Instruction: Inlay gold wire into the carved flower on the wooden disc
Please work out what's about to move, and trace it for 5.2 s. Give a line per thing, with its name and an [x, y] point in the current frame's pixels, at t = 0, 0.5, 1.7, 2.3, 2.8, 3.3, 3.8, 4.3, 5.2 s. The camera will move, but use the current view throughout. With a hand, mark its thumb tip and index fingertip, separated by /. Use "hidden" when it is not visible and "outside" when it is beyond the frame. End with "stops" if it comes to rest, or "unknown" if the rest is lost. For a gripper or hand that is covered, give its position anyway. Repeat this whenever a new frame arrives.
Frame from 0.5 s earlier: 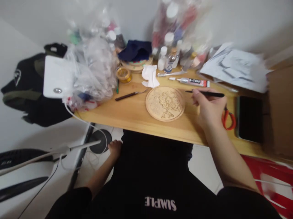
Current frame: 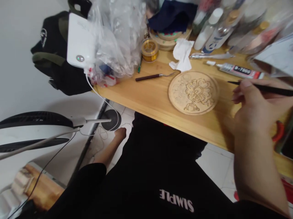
black tweezers: [265, 88] [262, 86] [266, 85] [268, 82] [272, 83] [262, 84] [230, 87] stops
left hand: [135, 131]/[133, 127] [154, 87]/[160, 96] [204, 33]/[200, 53] unknown
right hand: [239, 81]/[245, 86] [238, 82]/[242, 82] [242, 79]/[241, 82] [251, 73]/[245, 80] [253, 74]/[250, 79] [244, 79]/[242, 75] [219, 88]/[216, 79] [218, 89]/[216, 82] [222, 89]/[217, 81]

